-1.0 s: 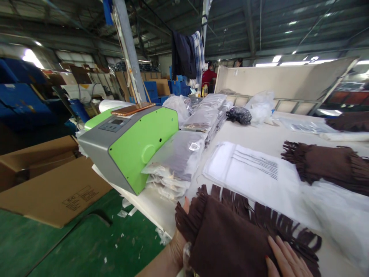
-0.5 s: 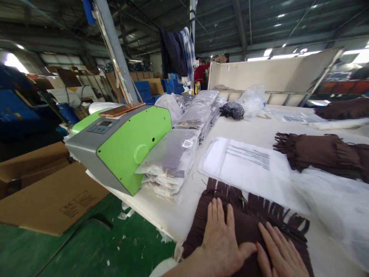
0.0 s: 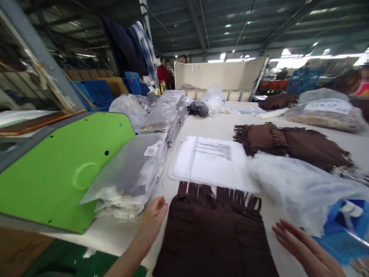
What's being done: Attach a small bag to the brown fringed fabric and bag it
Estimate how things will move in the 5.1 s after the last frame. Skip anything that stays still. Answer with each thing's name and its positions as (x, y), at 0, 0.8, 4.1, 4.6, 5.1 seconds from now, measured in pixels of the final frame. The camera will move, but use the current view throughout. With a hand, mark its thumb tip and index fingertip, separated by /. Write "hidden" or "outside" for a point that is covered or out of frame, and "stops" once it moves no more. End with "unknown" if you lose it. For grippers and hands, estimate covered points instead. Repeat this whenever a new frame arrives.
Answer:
brown fringed fabric pouch: (214, 239) (220, 207) (214, 234) stops
left hand: (168, 203)/(168, 197) (191, 186)/(198, 194) unknown

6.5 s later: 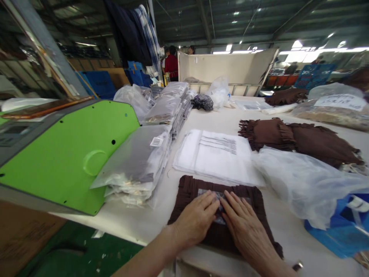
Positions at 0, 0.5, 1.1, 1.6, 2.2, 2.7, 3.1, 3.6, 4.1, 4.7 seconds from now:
brown paper hang tag: hidden hidden (162, 271) outside outside (208, 214) stops
plastic-wrapped strap: hidden (158, 253) (158, 253) (158, 253) (158, 253) (158, 253) (158, 253) (158, 253) (140, 258) (211, 197)
left hand: (213, 219)/(219, 204) (150, 259)/(150, 266) (152, 265)/(154, 254) (161, 262)/(153, 257) (166, 264)/(169, 247) (181, 210)/(186, 205) (182, 208)/(187, 203) (149, 276)/(146, 259) (131, 266)/(131, 264) (195, 216)/(206, 210)
right hand: (229, 217)/(220, 202) (223, 219)/(218, 202) (223, 219)/(218, 203) (223, 219)/(219, 202) (224, 219)/(219, 203) (224, 218)/(219, 201) (221, 224)/(213, 209) (223, 224)/(214, 210) (223, 223)/(214, 208) (220, 225)/(213, 210)

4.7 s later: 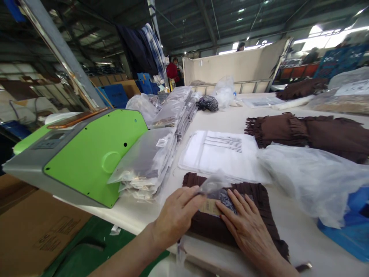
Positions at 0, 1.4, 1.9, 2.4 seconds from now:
large frosted printed plastic bag: (221, 154) (221, 154) (214, 152) (214, 150)
left hand: (195, 203)/(205, 198) (212, 169)/(213, 162) (217, 171)/(219, 164) (217, 162)/(219, 164)
right hand: (224, 217)/(217, 202) (230, 168)/(230, 167) (232, 166)/(230, 166) (231, 178)/(231, 168)

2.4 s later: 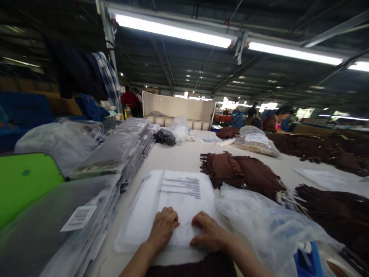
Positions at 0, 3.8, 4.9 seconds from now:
brown fringed fabric pouch: (193, 269) outside outside
large frosted printed plastic bag: (172, 206) (180, 227) (183, 254)
left hand: (176, 223)/(178, 225) outside outside
right hand: (193, 249)/(193, 228) (237, 267)/(233, 270) outside

